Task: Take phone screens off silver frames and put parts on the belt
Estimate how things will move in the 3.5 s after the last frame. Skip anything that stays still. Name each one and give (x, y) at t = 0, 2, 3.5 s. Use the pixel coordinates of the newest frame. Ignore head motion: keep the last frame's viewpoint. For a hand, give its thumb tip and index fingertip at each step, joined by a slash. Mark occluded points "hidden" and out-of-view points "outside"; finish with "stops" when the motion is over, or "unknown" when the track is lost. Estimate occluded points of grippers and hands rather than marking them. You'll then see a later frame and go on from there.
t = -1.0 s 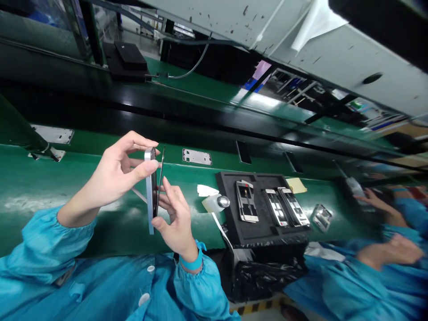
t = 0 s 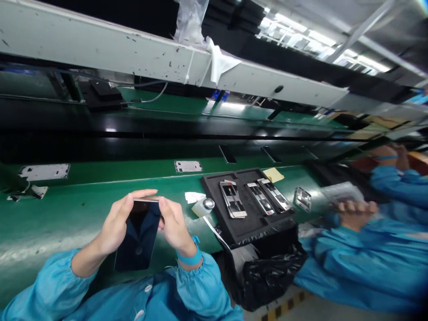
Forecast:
silver phone frame: (137, 235) (170, 155) hidden
black phone screen: (137, 235) (184, 155) (184, 155)
silver phone frame: (188, 166) (188, 166) (113, 224)
right hand: (162, 196)/(143, 210) (233, 196)/(241, 196) unknown

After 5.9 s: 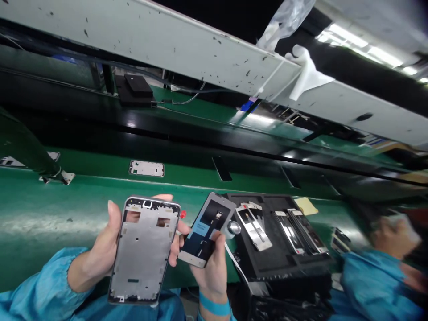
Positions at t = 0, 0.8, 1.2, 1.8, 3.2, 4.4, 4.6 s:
silver phone frame: (144, 251) (143, 210) (148, 213) (150, 219) (157, 252) (136, 198) (142, 192)
black phone screen: hidden (170, 238) (171, 236) (163, 222) (167, 268) (151, 212) (161, 204)
left hand: (113, 196)/(171, 197) (123, 186)/(140, 166) (138, 198)/(147, 173) (155, 205)/(158, 181) (166, 220)/(174, 225) (113, 161)/(144, 168) (122, 161)/(150, 167)

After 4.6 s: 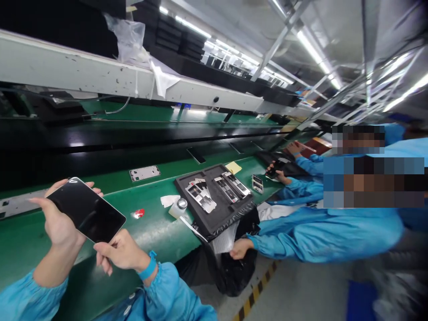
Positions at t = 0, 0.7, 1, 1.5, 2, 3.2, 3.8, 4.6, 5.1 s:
silver phone frame: (87, 211) (125, 171) hidden hidden hidden hidden hidden hidden hidden
black phone screen: (87, 211) (135, 166) stops
silver phone frame: (144, 173) (144, 173) (154, 172) (135, 171) (99, 268) (96, 238) (96, 258) (107, 223) (101, 221)
black phone screen: (202, 196) (201, 194) (206, 195) (221, 200) (109, 212) (98, 193) (114, 199) (128, 222) (123, 230)
left hand: (31, 187)/(73, 182) (123, 151)/(117, 149) (153, 169)/(145, 159) (138, 168)/(124, 149) (69, 228)/(109, 212) (93, 213)/(106, 195) (58, 208)/(114, 196) (46, 197)/(83, 179) (40, 204)/(72, 182)
right hand: (86, 246)/(95, 265) (205, 198)/(210, 196) (208, 199)/(213, 199) (225, 204)/(212, 206) (119, 218)/(118, 211) (140, 198)/(142, 206) (140, 202)/(126, 208) (132, 252)/(125, 216) (122, 263)/(117, 219)

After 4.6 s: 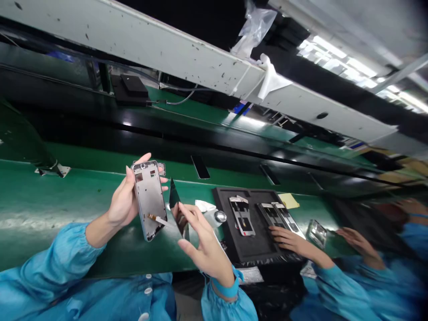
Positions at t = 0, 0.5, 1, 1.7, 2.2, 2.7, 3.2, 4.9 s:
silver phone frame: (150, 200) (148, 197) (147, 198) (142, 200) (146, 218) (153, 222) (138, 193) (168, 159)
black phone screen: (177, 210) (170, 215) (167, 205) (155, 193) (156, 212) (170, 219) (150, 192) (182, 155)
left hand: (132, 163)/(151, 155) (131, 168)/(148, 156) (137, 177)/(144, 163) (143, 179)/(146, 165) (135, 176)/(164, 187) (160, 189)/(171, 194) (115, 143)/(139, 153) (185, 158)/(183, 145)
right hand: (179, 241)/(177, 204) (167, 245)/(170, 204) (159, 250)/(165, 201) (135, 223)/(155, 185) (176, 206)/(169, 176) (173, 193)/(162, 207) (158, 219)/(156, 243) (264, 201)/(266, 196)

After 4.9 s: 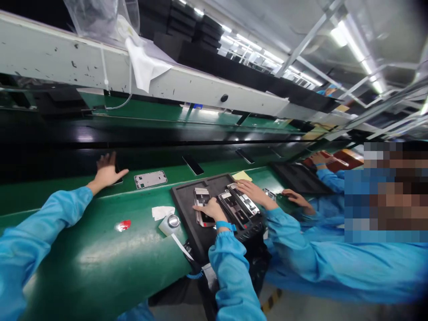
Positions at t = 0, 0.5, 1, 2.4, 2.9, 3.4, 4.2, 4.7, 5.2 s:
silver phone frame: (150, 180) (160, 180) (163, 174) (93, 234) (108, 268) (118, 243) (102, 264) (100, 287) (107, 248)
black phone screen: (203, 204) hidden hidden hidden hidden outside (55, 217) (1, 241) outside
left hand: (131, 170)/(126, 155) (147, 187)/(150, 170) (152, 178)/(154, 164) (15, 216)/(65, 219) (3, 256)/(73, 249) (35, 266)/(55, 219) outside/(66, 205) outside/(62, 219) outside/(29, 203)

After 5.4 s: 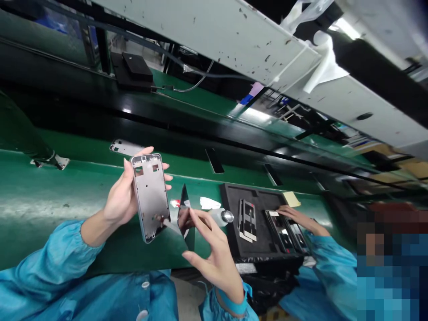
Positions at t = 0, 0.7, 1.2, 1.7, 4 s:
silver phone frame: (151, 197) (150, 197) (154, 201) (145, 200) (108, 202)
black phone screen: (185, 218) (171, 205) (167, 196) (150, 190) (108, 202)
left hand: (130, 153)/(154, 149) (134, 168)/(147, 156) (151, 180)/(154, 164) (147, 180)/(149, 162) (22, 174)/(74, 158)
right hand: (182, 253)/(187, 210) (168, 249)/(174, 198) (156, 234)/(169, 188) (138, 223)/(149, 185) unknown

